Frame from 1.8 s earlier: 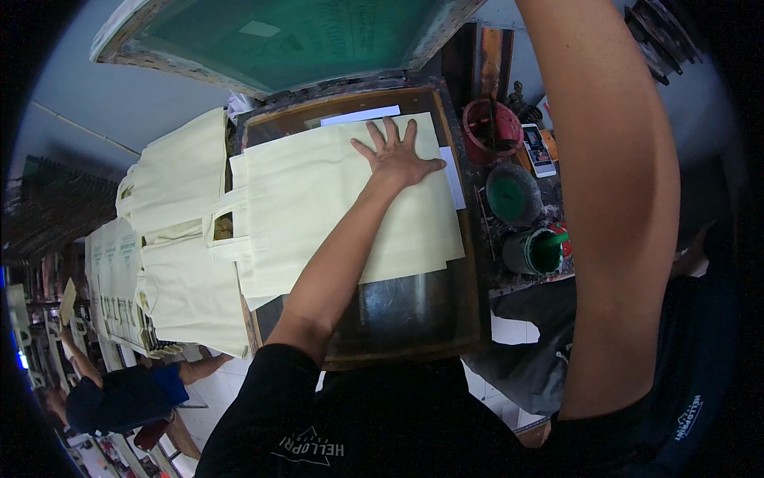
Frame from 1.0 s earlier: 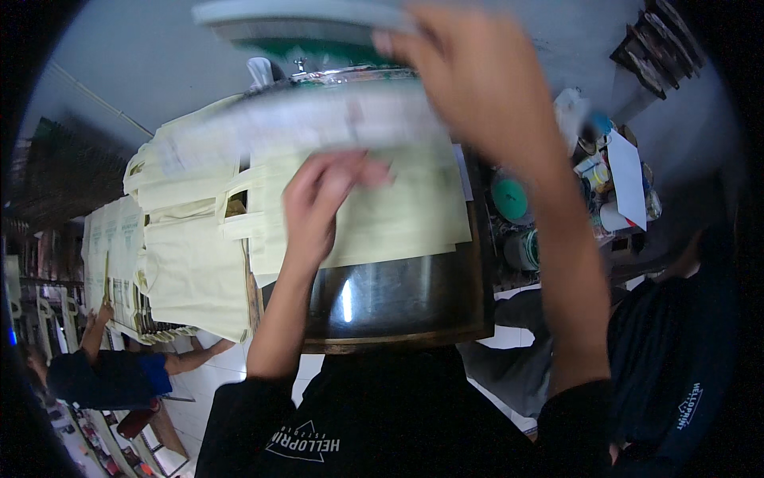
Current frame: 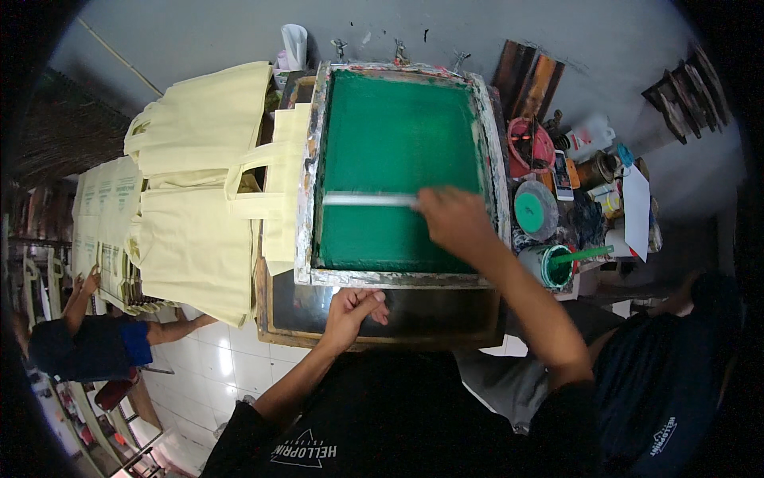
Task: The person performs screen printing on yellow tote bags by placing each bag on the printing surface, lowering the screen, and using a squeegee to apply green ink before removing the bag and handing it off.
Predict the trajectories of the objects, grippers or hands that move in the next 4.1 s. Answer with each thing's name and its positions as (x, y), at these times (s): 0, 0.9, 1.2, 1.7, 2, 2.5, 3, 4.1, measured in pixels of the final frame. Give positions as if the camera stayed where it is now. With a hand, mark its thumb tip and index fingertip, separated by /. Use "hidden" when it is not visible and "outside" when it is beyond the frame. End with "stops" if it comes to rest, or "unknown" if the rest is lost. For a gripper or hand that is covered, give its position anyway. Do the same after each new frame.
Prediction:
metal squeegee: (384, 201) (390, 70) (384, 70) (390, 99) (391, 128) (391, 236) (392, 265) hidden
yellow tote bag: (284, 185) (284, 185) (284, 185) (284, 185) (284, 185) (284, 185) (284, 185) (257, 191)
left hand: (379, 294)/(385, 299) (333, 181)/(340, 178) (363, 67)/(358, 56) (366, 102)/(357, 93) (365, 131)/(357, 119) (357, 242)/(354, 232) (344, 289)/(291, 239) (177, 198)/(155, 189)
right hand: (419, 210)/(429, 205) (423, 80)/(431, 77) (403, 78)/(423, 73) (397, 106)/(426, 98) (399, 137)/(432, 127) (403, 244)/(438, 234) (439, 275)/(439, 258) unknown

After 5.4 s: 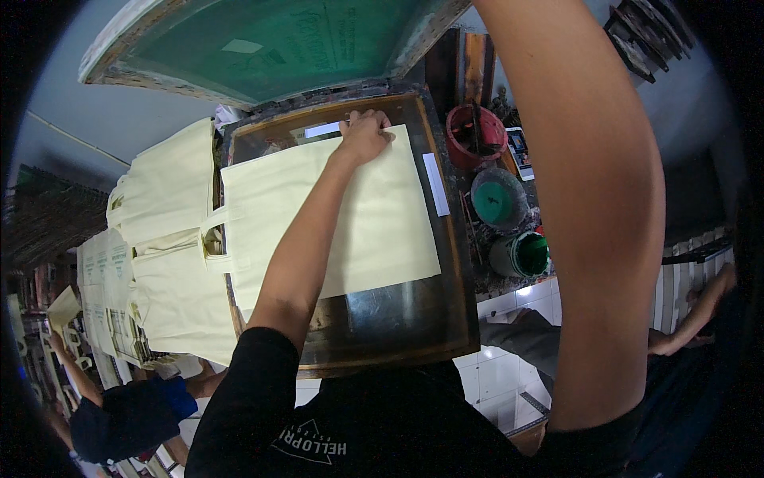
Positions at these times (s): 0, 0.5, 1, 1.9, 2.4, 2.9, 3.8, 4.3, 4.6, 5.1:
green-inked printing screen frame: (281, 36) (280, 37) (279, 37) (319, 181) (339, 195) (343, 197) (328, 203) (328, 203) (328, 203) (287, 145)
metal squeegee: hidden hidden hidden (265, 176) (335, 263) (321, 178) (318, 144) (332, 252) (341, 291) (243, 138)
yellow tote bag: (328, 215) (336, 207) (335, 209) (240, 237) stops
left hand: (394, 137)/(384, 128) (414, 146)/(398, 117) (426, 176)/(404, 133) (292, 283)/(320, 292) (340, 316)/(349, 323) (342, 323)/(350, 326) (293, 151)/(288, 143) (304, 261)/(298, 253) (312, 315)/(292, 286) (211, 260)/(137, 233)

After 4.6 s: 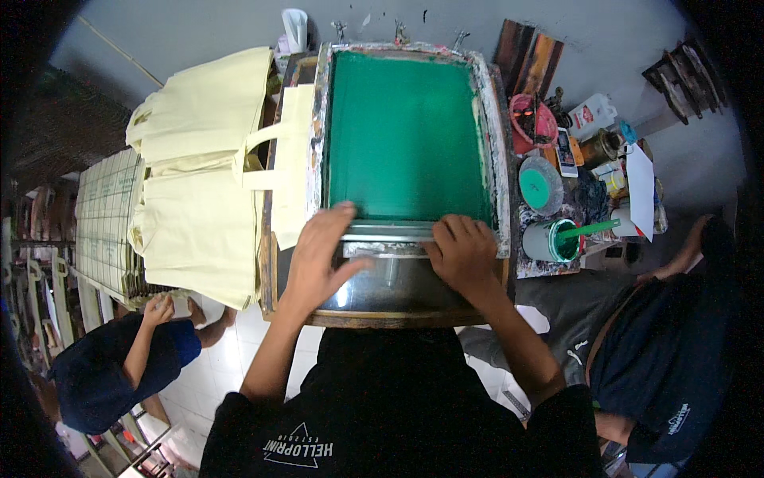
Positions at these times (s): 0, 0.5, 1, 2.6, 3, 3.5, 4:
green-inked printing screen frame: (406, 141) (395, 70) outside hidden outside outside (406, 140)
metal squeegee: (400, 232) (416, 29) hidden hidden hidden hidden (401, 204)
yellow tote bag: (290, 161) (290, 161) (390, 154) (64, 266) hidden hidden hidden
yellow tote bag: hidden hidden hidden (385, 158) (389, 158) (395, 155) (293, 150)
left hand: (362, 254)/(352, 217) (288, 158)/(199, 110) (290, 178)/(272, 173) (480, 146)/(467, 106) (486, 146)/(470, 104) (497, 124)/(475, 78) (393, 260)/(399, 270)
right hand: (423, 241)/(441, 233) (507, 62)/(521, 43) unknown

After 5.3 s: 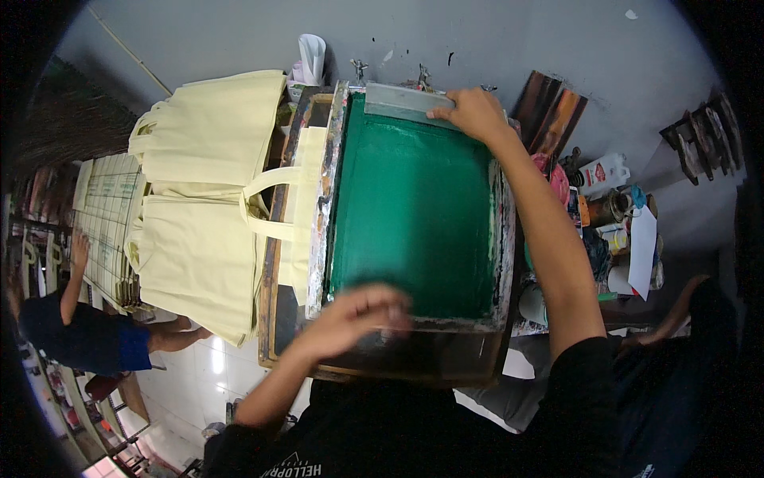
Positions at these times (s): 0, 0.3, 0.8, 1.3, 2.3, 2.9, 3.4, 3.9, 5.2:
green-inked printing screen frame: (415, 209) (415, 209) (415, 209) (415, 209) (458, 45) (444, 30) (445, 34) (447, 38) (414, 209)
metal squeegee: (409, 103) (414, 120) (413, 191) (401, 300) hidden hidden hidden hidden (399, 250)
yellow tote bag: (301, 203) (301, 203) (301, 203) (301, 203) (416, 203) (72, 301) stops
yellow tote bag: hidden hidden hidden hidden (413, 266) (413, 266) (405, 236) (397, 208) (308, 194)
left hand: (392, 304)/(404, 297) (395, 120)/(386, 104) (388, 192)/(378, 177) (372, 316)/(367, 286) (301, 228)/(282, 211) (336, 198)/(314, 156) unknown
right hand: (428, 116)/(448, 104) (422, 134)/(450, 122) (424, 206)/(455, 190) (421, 304)/(446, 301) outside unknown

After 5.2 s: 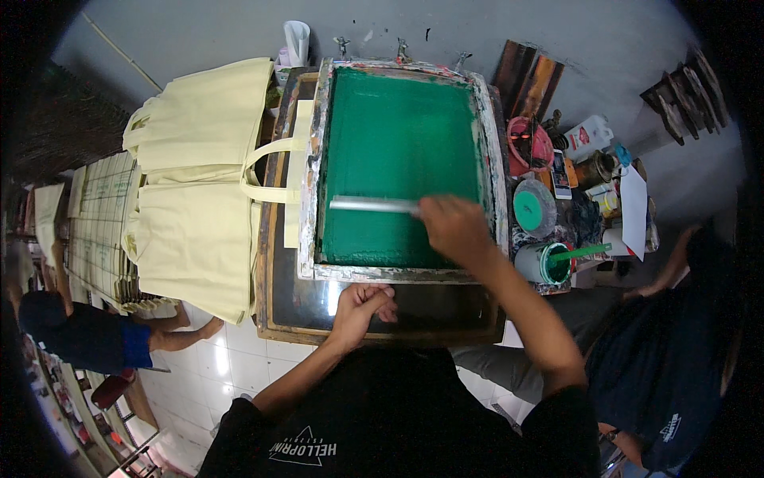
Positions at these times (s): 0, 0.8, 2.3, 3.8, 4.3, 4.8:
green-inked printing screen frame: (401, 167) (399, 162) (397, 105) hidden (459, 7) (444, 8)
metal squeegee: (389, 207) (389, 88) (424, 74) hidden hidden hidden
bunch of yellow tote bags: hidden hidden hidden (203, 118) (204, 115) (259, 151)
left hand: (389, 291)/(394, 298) (373, 130)/(370, 117) (302, 195)/(201, 127) (244, 164)/(245, 139) (221, 126)/(218, 122) (298, 220)/(321, 185)
right hand: (425, 214)/(432, 213) (395, 96)/(421, 86) (511, 106)/(516, 82) unknown

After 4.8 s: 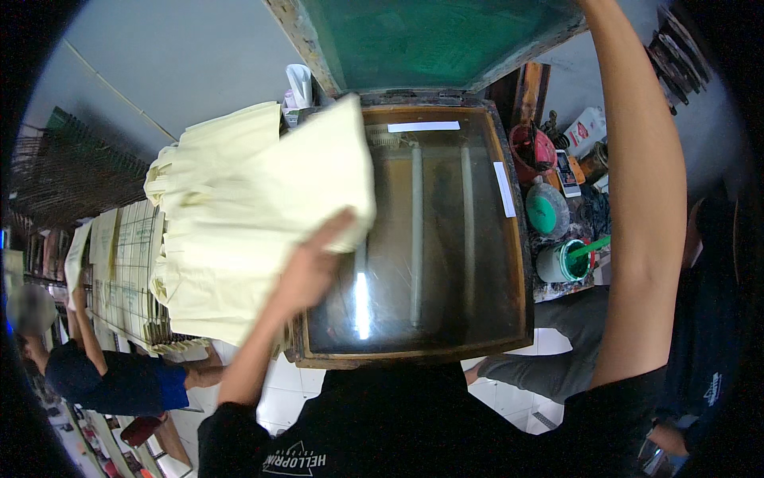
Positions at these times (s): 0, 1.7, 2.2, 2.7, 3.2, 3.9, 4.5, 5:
green-inked printing screen frame: (430, 33) (390, 38) (413, 60) (417, 196) (415, 190) (405, 209) stops
metal squeegee: hidden hidden hidden (413, 241) (408, 251) (416, 95) (411, 96) (392, 111)
bunch of yellow tote bags: (281, 191) (399, 211) (310, 221) stops
left hand: (325, 252)/(343, 217) (494, 181)/(464, 139) (489, 157)/(462, 120) (409, 301)/(415, 308) (413, 304)/(416, 318) (298, 338)/(306, 324) unknown
right hand: outside outside outside (439, 246)/(448, 241) (435, 252)/(446, 245) (425, 98)/(432, 87) (423, 100)/(434, 90) (421, 116)/(432, 106)

